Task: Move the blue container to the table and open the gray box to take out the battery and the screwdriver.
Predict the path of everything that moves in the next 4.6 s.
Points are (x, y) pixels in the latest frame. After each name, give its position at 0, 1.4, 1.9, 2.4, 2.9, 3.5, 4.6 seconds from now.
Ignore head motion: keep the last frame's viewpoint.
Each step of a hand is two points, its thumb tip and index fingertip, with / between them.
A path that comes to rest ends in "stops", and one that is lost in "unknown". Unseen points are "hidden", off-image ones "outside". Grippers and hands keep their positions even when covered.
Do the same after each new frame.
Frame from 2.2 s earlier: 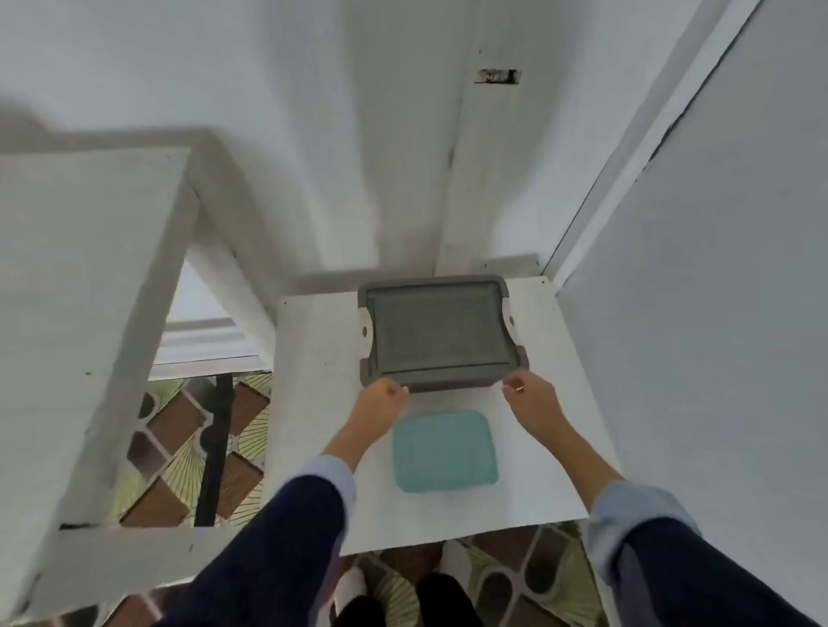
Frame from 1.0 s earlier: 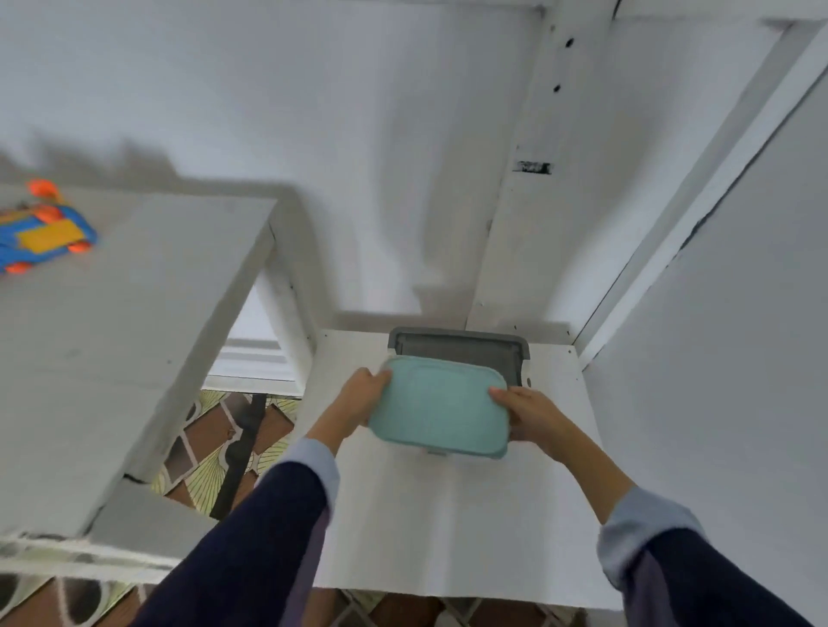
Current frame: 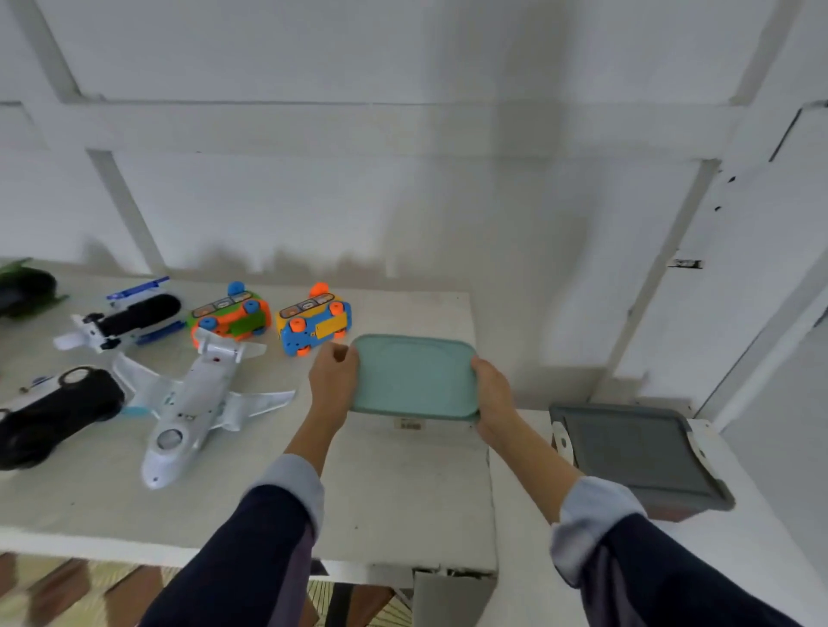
teal container lid: (413, 376) (394, 369) (379, 365) (358, 274) (326, 321) (390, 443) (398, 460)
clear plastic container: (413, 401) (389, 398) (390, 398) (397, 381) (399, 374) stops
left hand: (350, 347)/(353, 356) (460, 381)/(422, 382) (433, 346)/(412, 378) (346, 255)/(347, 298) (240, 319)/(262, 310) (334, 404)/(317, 437) (311, 370)/(335, 374)
right hand: (469, 361)/(456, 366) (468, 372)/(452, 372) (454, 373)/(450, 359) (458, 359)/(448, 358) (421, 315)/(416, 326) (440, 414)/(457, 434) (474, 379)/(468, 381)

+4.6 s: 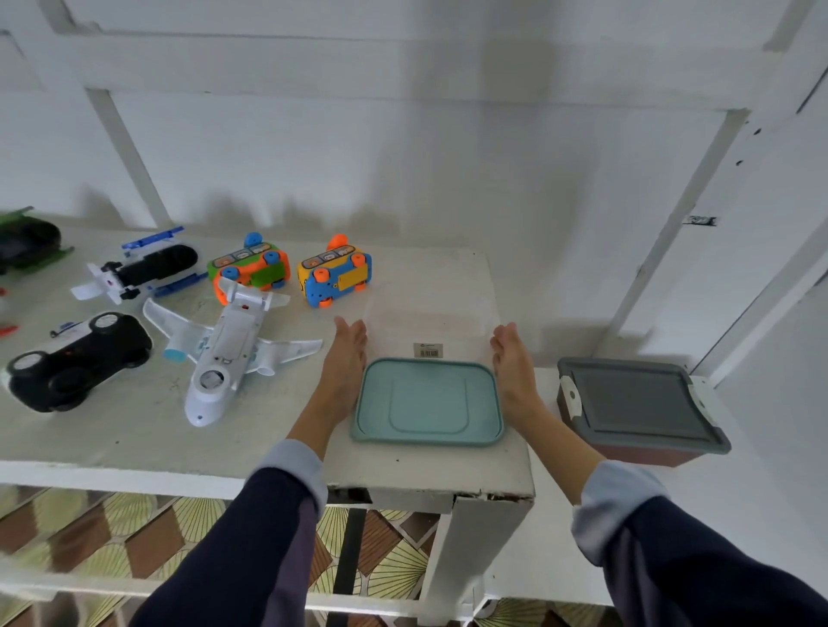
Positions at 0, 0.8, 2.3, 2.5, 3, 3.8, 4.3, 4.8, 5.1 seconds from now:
gray box lid: (639, 405) (639, 405) (627, 413) (629, 411) (625, 416) (643, 402) (676, 483) (661, 538) (651, 526)
left hand: (343, 317)/(362, 323) (433, 234)/(441, 227) (581, 394)/(558, 393) (572, 392)/(573, 400) (554, 395)/(554, 399) (583, 365)/(575, 378) (602, 439)/(599, 455) (604, 505)/(586, 514) (596, 495)/(595, 517)
right hand: (504, 325)/(493, 329) (581, 315)/(556, 318) (689, 406)/(699, 412) (702, 403)/(702, 414) (712, 410)/(704, 419) (709, 386)/(710, 395) (758, 466)/(755, 476) (741, 530)/(738, 536) (727, 528)/(723, 528)

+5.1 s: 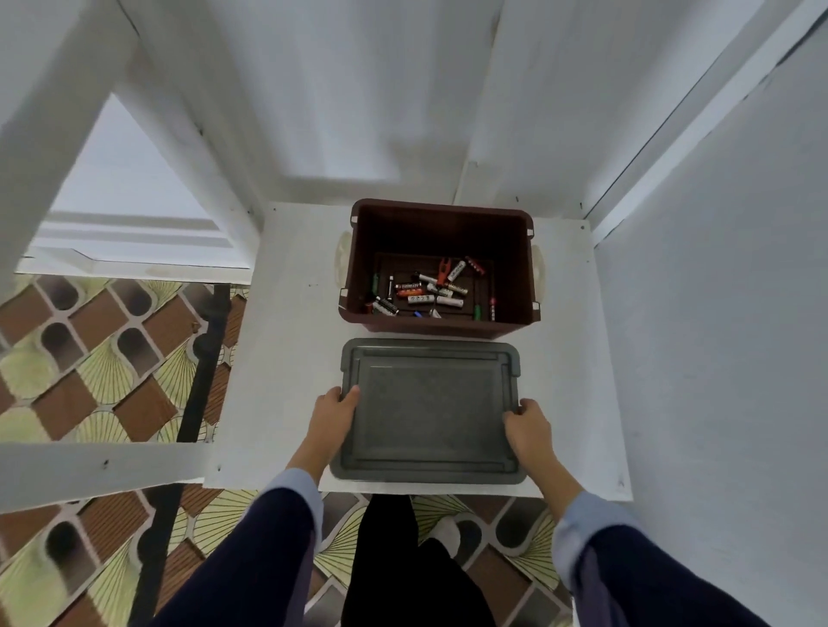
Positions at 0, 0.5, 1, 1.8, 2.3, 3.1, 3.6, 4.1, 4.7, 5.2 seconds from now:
bunch of assorted batteries: (402, 295) (402, 295) (402, 295) (401, 294) (400, 295) (405, 277) (411, 284) (411, 272) (420, 278) (406, 274)
bunch of mostly white batteries: (448, 287) (448, 287) (448, 287) (442, 298) (444, 307) (453, 289) (467, 287) (471, 267) (476, 259) (473, 268)
left hand: (354, 384)/(355, 406) (340, 278)/(344, 280) (386, 295)/(391, 296) (382, 310)/(395, 308) (389, 315)/(400, 314) (417, 270)/(406, 270) (413, 285)/(407, 283) (407, 268)/(409, 268) (422, 276)/(425, 270) (409, 273)/(409, 271)
right hand: (509, 416)/(512, 412) (538, 288)/(537, 287) (468, 292)/(464, 295) (459, 305)/(449, 308) (441, 319)/(451, 320) (454, 289)/(456, 273) (467, 295)/(463, 288) (478, 262)/(475, 257) (459, 253)/(464, 258) (455, 264)/(467, 267)

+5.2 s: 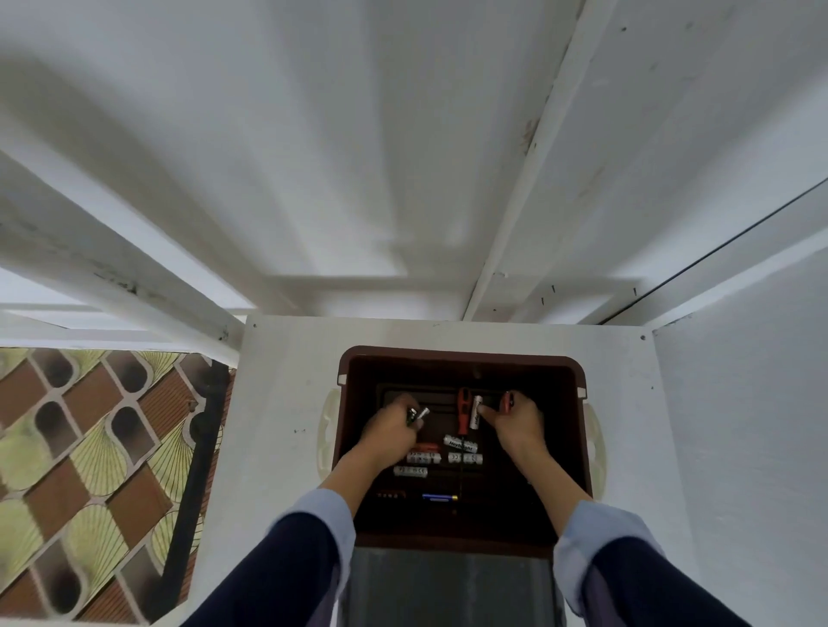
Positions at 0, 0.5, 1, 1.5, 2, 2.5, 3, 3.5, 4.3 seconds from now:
bunch of assorted batteries: (415, 416) (410, 419) (418, 426) (419, 420) (413, 427) (428, 428) (425, 404) (429, 421) hidden
bunch of mostly white batteries: (502, 406) (476, 419) (476, 437) (461, 442) (488, 451) (466, 464) (491, 440) (516, 456) hidden
left hand: (419, 418)/(419, 408) (408, 429)/(417, 424) (423, 431)/(418, 415) (421, 426)/(418, 419) (436, 437)/(421, 427) (426, 432)/(429, 393) (434, 397)/(435, 418) (439, 390)/(441, 423) unknown
right hand: (479, 404)/(493, 402) (477, 428)/(480, 400) (454, 452)/(474, 433) (464, 447)/(464, 424) (466, 467)/(476, 459) (462, 470)/(466, 448) (482, 412)/(477, 421) (506, 412)/(502, 426) unknown

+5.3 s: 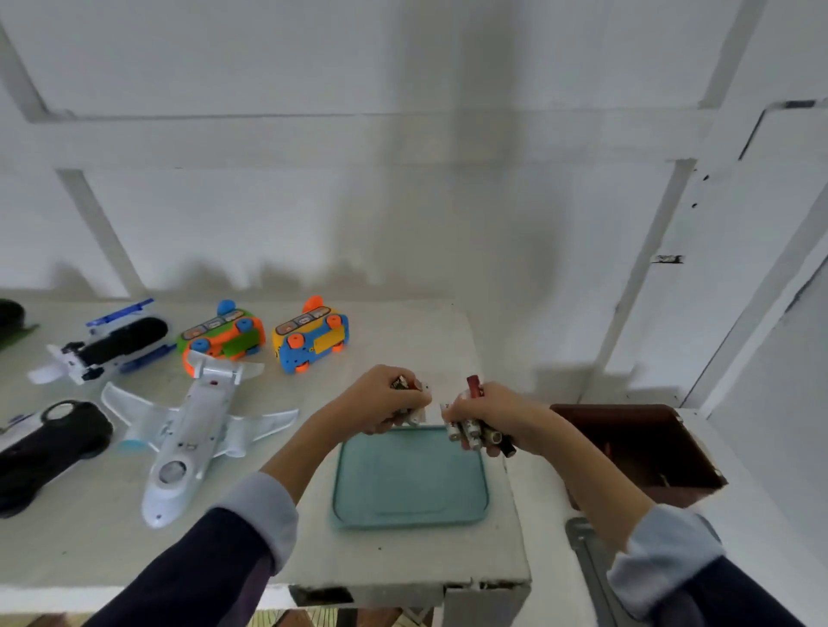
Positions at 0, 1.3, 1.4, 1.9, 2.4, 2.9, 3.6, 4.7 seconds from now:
bunch of assorted batteries: (409, 401) (385, 444) (384, 443) (373, 450) (378, 430) (381, 433) (365, 415) (401, 467)
bunch of mostly white batteries: (476, 427) (441, 458) (441, 458) (443, 460) (442, 459) (432, 462) (422, 458) (442, 465)
left hand: (429, 397)/(416, 406) (375, 449)/(389, 432) (376, 448)/(385, 429) (363, 466)/(376, 454) (369, 438)/(375, 431) (389, 432)/(392, 431) (376, 409)/(377, 416) (427, 460)/(420, 415)
right hand: (443, 415)/(453, 428) (432, 444)/(454, 464) (435, 442)/(454, 463) (449, 454)/(455, 462) (431, 435)/(445, 439) (410, 460)/(431, 459) (380, 435)/(390, 449) (437, 420)/(432, 426)

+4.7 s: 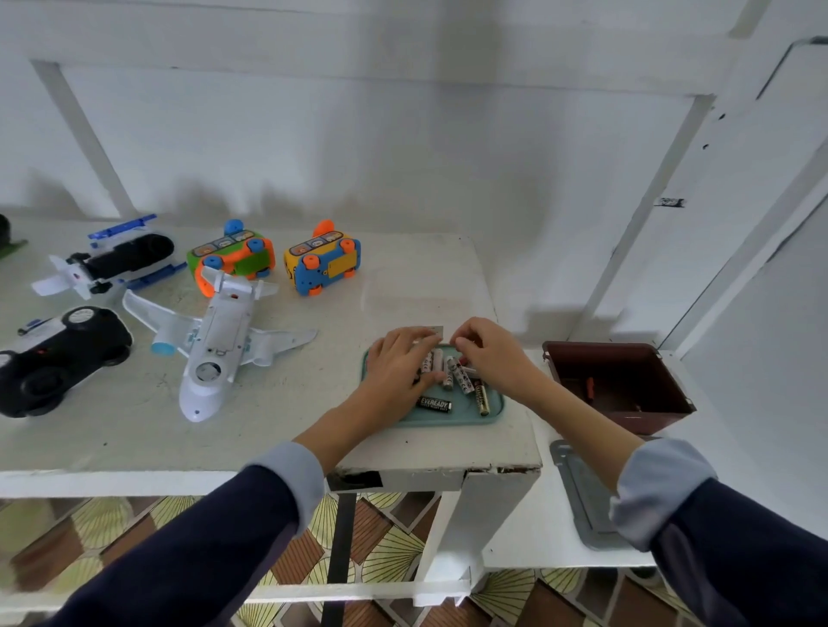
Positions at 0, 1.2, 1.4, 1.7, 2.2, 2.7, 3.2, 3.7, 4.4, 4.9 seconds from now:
bunch of assorted batteries: (420, 378) (403, 380) (400, 381) (400, 381) hidden hidden hidden hidden hidden hidden
small handful of batteries: hidden (572, 406) (572, 406) (572, 406) (572, 406) (578, 411) (575, 414) (575, 412) (579, 411) (568, 381)
slim dark battery: hidden hidden (646, 409) (646, 409) (646, 409) (634, 407) (622, 404) (611, 402) hidden hidden
left hand: (450, 367)/(440, 331) (601, 271)/(597, 263) (649, 275)/(642, 270) (643, 318)/(637, 318) (605, 351)/(600, 352) (566, 400)/(562, 396) (561, 406)/(559, 395) (567, 402)/(564, 398) (580, 406)/(573, 406) (574, 381)/(568, 384)
right hand: (458, 335)/(452, 341) (640, 315)/(635, 318) (706, 327)/(698, 329) (710, 346)/(702, 348) (663, 365)/(661, 366) (644, 409)/(623, 397) (628, 406)/(615, 401) (604, 403)/(609, 400) (597, 421)/(586, 418) (603, 421)/(595, 422)

